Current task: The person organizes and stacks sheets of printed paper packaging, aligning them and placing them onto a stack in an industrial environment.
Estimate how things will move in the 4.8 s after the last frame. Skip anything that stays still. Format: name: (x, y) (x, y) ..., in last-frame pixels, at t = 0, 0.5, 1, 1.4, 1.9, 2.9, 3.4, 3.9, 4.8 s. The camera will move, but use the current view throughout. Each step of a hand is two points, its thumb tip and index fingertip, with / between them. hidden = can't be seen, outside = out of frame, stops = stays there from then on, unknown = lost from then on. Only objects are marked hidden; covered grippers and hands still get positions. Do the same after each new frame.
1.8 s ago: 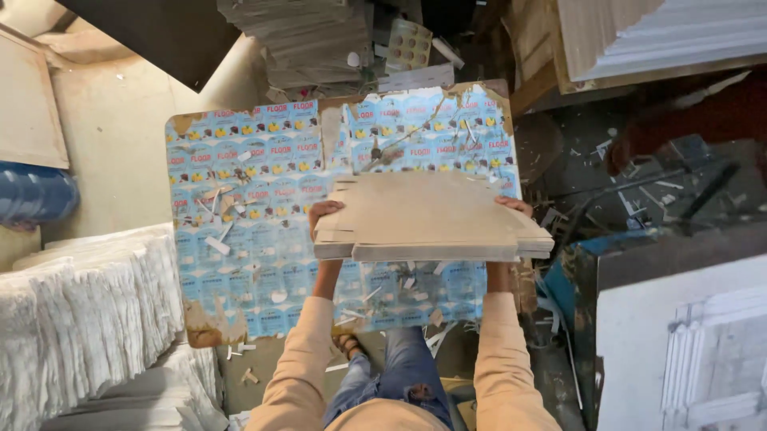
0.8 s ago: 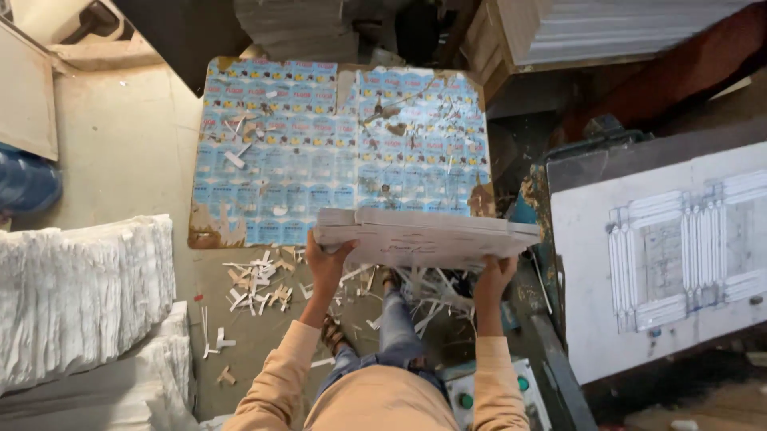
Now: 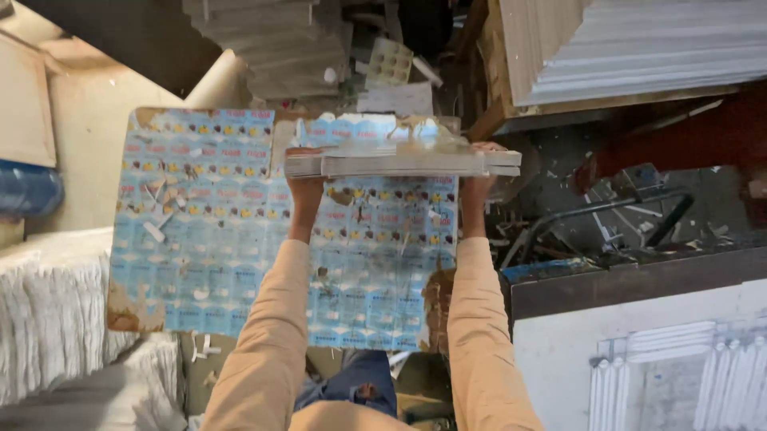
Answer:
stack of printed die-cut carton sheets: (401, 160) (395, 237) (348, 286) (333, 346) (361, 259) (291, 368) (196, 362) (293, 359) (246, 401)
left hand: (327, 167)/(327, 159) (321, 225)/(315, 218) (275, 268)/(272, 262) (256, 331)/(246, 316) (274, 270)/(252, 261) (227, 381)/(216, 362) (120, 378)/(106, 352) (229, 350)/(218, 332) (182, 395)/(167, 378)
right hand: (477, 153)/(482, 148) (482, 243)/(483, 234) (437, 299)/(439, 285) (405, 362)/(412, 356) (441, 267)/(445, 252) (382, 389)/(385, 377) (297, 378)/(326, 353) (364, 391)/(373, 390) (301, 427)/(327, 407)

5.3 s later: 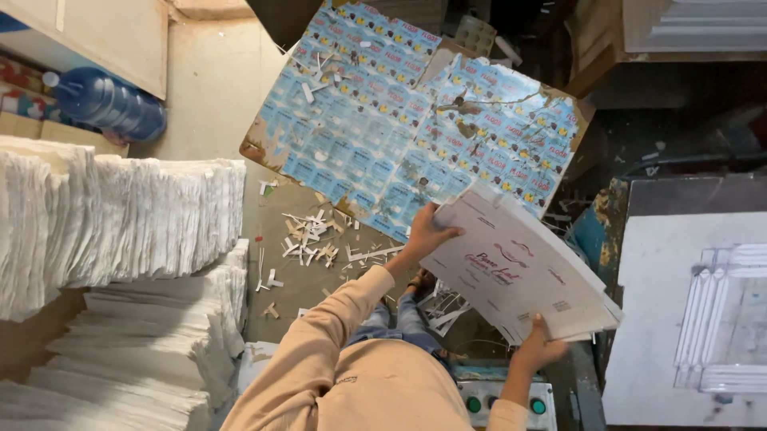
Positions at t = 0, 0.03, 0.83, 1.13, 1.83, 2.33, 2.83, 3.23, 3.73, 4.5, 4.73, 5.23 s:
stack of printed die-cut carton sheets: (513, 263) (515, 264) (364, 106) (314, 47) (314, 58) (300, 94) (323, 208) (340, 216) (345, 134) (329, 92) (333, 64) (360, 73)
left hand: (458, 231)/(438, 213) (461, 232)/(441, 212) (294, 121)/(270, 116) (257, 59)/(242, 64) (256, 66)/(238, 65) (247, 103)/(223, 96) (266, 207)/(247, 200) (281, 192)/(269, 195) (277, 125)/(272, 124) (284, 91)/(231, 55) (337, 66)/(330, 1) (331, 81)/(310, 57)
right hand: (535, 316)/(563, 318) (541, 318)/(567, 320) (423, 134)/(454, 123) (364, 65)/(387, 57) (360, 72)/(379, 60) (356, 105)/(378, 90) (373, 228)/(397, 217) (391, 228)/(412, 226) (416, 152)/(428, 146) (405, 99)/(411, 85) (406, 99)/(412, 85) (423, 92)/(430, 73)

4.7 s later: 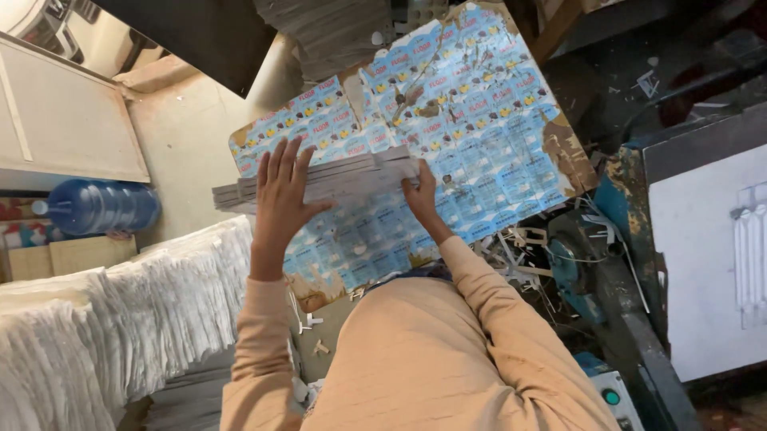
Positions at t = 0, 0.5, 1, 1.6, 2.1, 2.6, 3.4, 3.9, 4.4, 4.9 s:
stack of printed die-cut carton sheets: (326, 186) (360, 195) (408, 184) (400, 194) (390, 197) (395, 193) (403, 186) (410, 184) (405, 192) (407, 197)
left hand: (335, 201)/(309, 148) (332, 211)/(303, 197) (373, 210)/(350, 198) (366, 223)/(328, 207) (342, 217)/(324, 207) (346, 222)/(338, 226) (345, 213)/(345, 220) (358, 227)/(363, 226) (342, 237)/(338, 235) (315, 247)/(315, 240)
right hand: (406, 178)/(408, 163) (431, 190)/(434, 173) (423, 173)/(410, 160) (401, 199)/(412, 172) (401, 196)/(416, 171) (403, 195)/(417, 169) (404, 192)/(416, 161) (405, 186)/(415, 159) (404, 196)/(419, 171) (410, 198)/(424, 175)

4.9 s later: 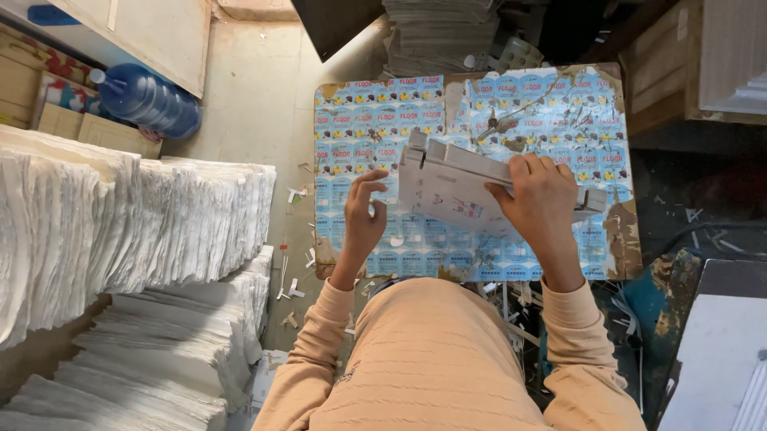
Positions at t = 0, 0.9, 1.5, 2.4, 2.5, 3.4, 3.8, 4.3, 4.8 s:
stack of printed die-cut carton sheets: (485, 186) (491, 214) (480, 225) (478, 214) (476, 214) (480, 224) (482, 224) (469, 213) (471, 220)
left hand: (375, 195)/(381, 188) (431, 208)/(411, 190) (433, 223)/(411, 201) (420, 212)/(422, 205) (418, 211)/(421, 207) (422, 211)/(421, 207) (412, 188)/(406, 185) (424, 216)/(415, 196) (425, 216)/(415, 198)
right hand: (487, 187)/(513, 171) (574, 257)/(615, 212) (480, 251)/(537, 209) (484, 242)/(492, 223) (481, 242)/(490, 221) (477, 244)/(489, 223) (479, 241)/(491, 222) (466, 236)/(486, 197) (517, 262)/(558, 216)

